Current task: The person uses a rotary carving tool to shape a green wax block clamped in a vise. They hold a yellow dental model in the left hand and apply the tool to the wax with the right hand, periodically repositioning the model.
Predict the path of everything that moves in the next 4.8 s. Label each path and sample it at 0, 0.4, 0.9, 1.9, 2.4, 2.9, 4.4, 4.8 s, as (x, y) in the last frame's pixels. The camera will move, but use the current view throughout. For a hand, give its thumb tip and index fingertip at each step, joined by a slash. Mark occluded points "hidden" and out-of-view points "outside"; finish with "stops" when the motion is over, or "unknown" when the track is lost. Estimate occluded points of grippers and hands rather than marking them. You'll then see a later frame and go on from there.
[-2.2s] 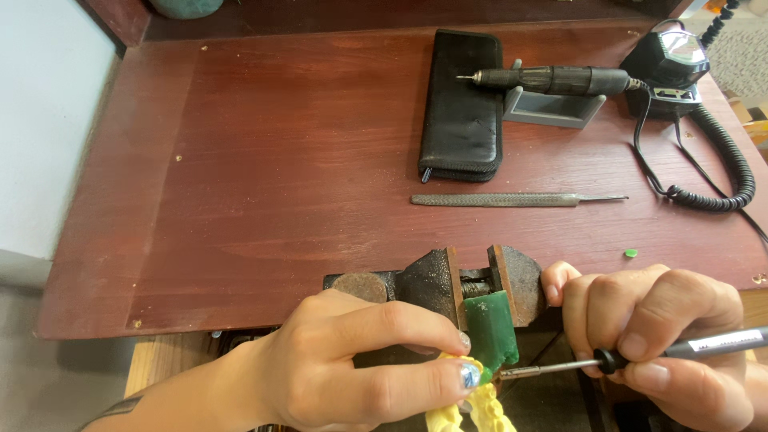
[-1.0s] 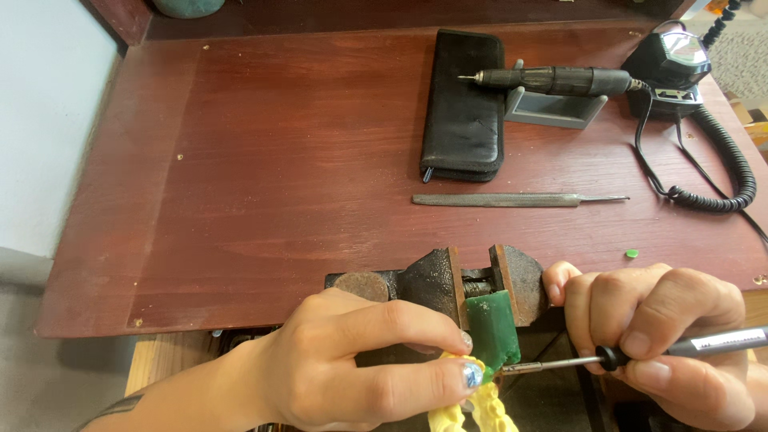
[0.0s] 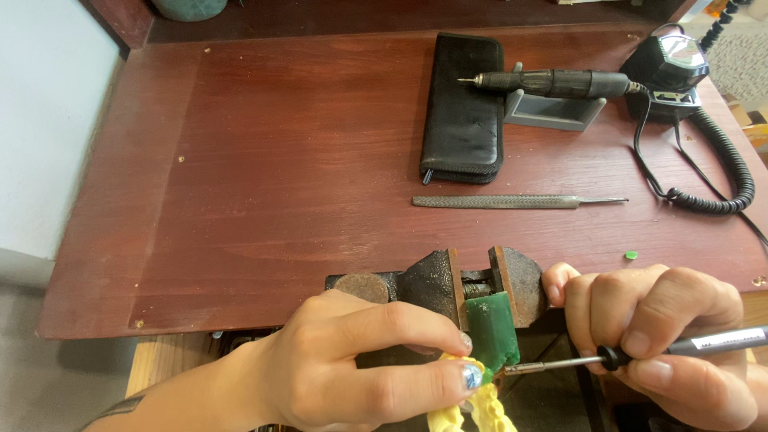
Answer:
yellow dental model: (472, 401) (473, 400) (472, 400) (470, 400) (470, 400) (470, 399) (446, 382) (409, 355)
grey and black heated wax pen: (655, 352) (655, 352) (657, 348) (656, 344) (659, 347) (656, 351) (670, 321) (656, 325)
left hand: (439, 386)/(463, 380) (442, 388)/(464, 382) (442, 388)/(459, 382) (439, 364)/(461, 389) (445, 394)/(462, 387) (443, 385)/(457, 380) (427, 380)/(439, 358) (399, 351)/(399, 310)
right hand: (648, 368)/(643, 353) (638, 367)/(636, 354) (650, 363)/(642, 349) (649, 359)/(638, 344) (654, 365)/(643, 349) (646, 369)/(637, 349) (675, 336)/(657, 323) (665, 334)/(648, 322)

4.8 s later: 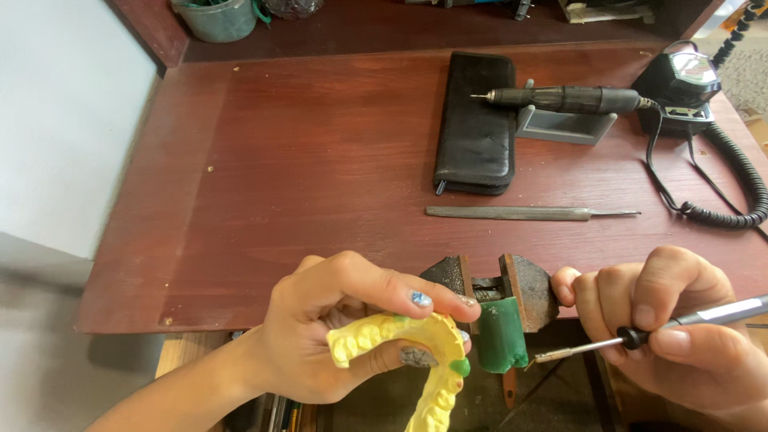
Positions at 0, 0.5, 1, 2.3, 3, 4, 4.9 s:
yellow dental model: (422, 348) (374, 345) (346, 330) (398, 338) (444, 404) (461, 383) (424, 385)
grey and black heated wax pen: (660, 330) (637, 338) (612, 344) (645, 339) (661, 338) (638, 341) (642, 346)
left hand: (413, 345)/(413, 305) (360, 334)/(384, 283) (337, 306)/(362, 284) (303, 337)/(406, 302) outside/(435, 430) (417, 431)/(454, 412) (406, 431)/outside
right hand: (668, 339)/(652, 327) (660, 337)/(648, 326) (650, 341)/(642, 325) (656, 347)/(641, 336) (667, 347)/(644, 335) (658, 345)/(649, 334) (660, 350)/(651, 338)

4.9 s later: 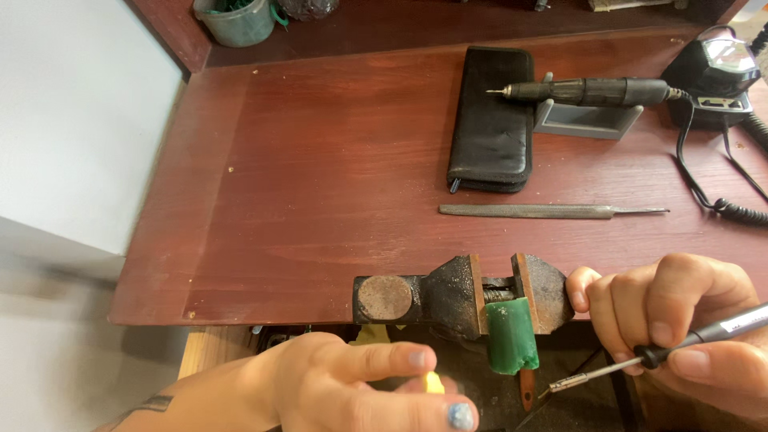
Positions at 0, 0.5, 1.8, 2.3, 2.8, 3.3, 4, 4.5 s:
yellow dental model: (432, 384) (444, 400) (443, 398) (437, 394) (435, 410) (440, 415) (447, 422) (450, 423)
left hand: (413, 430)/outside (434, 342)/(456, 416) (437, 342)/(453, 416) (458, 373)/(451, 416) (436, 386)/(446, 414) (437, 417)/(434, 414) (427, 400)/(417, 415) (426, 418)/(430, 407)

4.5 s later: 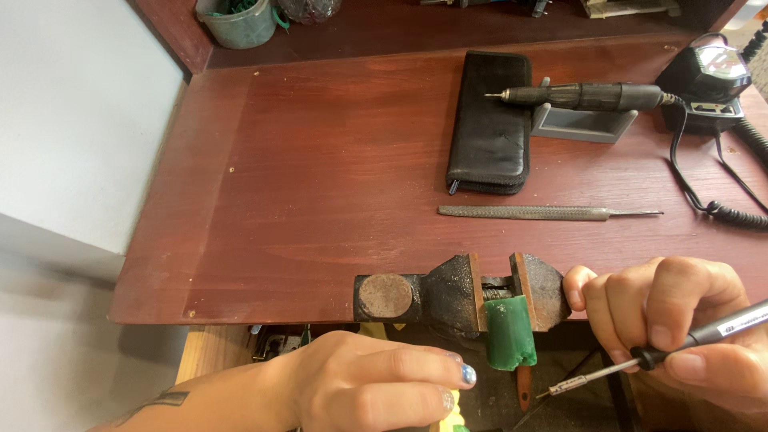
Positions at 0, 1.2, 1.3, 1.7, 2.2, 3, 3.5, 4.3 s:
yellow dental model: (451, 418) (377, 401) (368, 396) (360, 397) (363, 400) (373, 387) (371, 387) (364, 373)
grey and black heated wax pen: (660, 354) (638, 359) stops
left hand: (427, 413)/(431, 402) outside/(338, 375) outside/(340, 365) outside/(341, 365) outside/(355, 363) outside/(337, 376) outside/(339, 382) outside/(330, 356)
right hand: (684, 361)/(672, 344) (671, 361)/(663, 342) stops

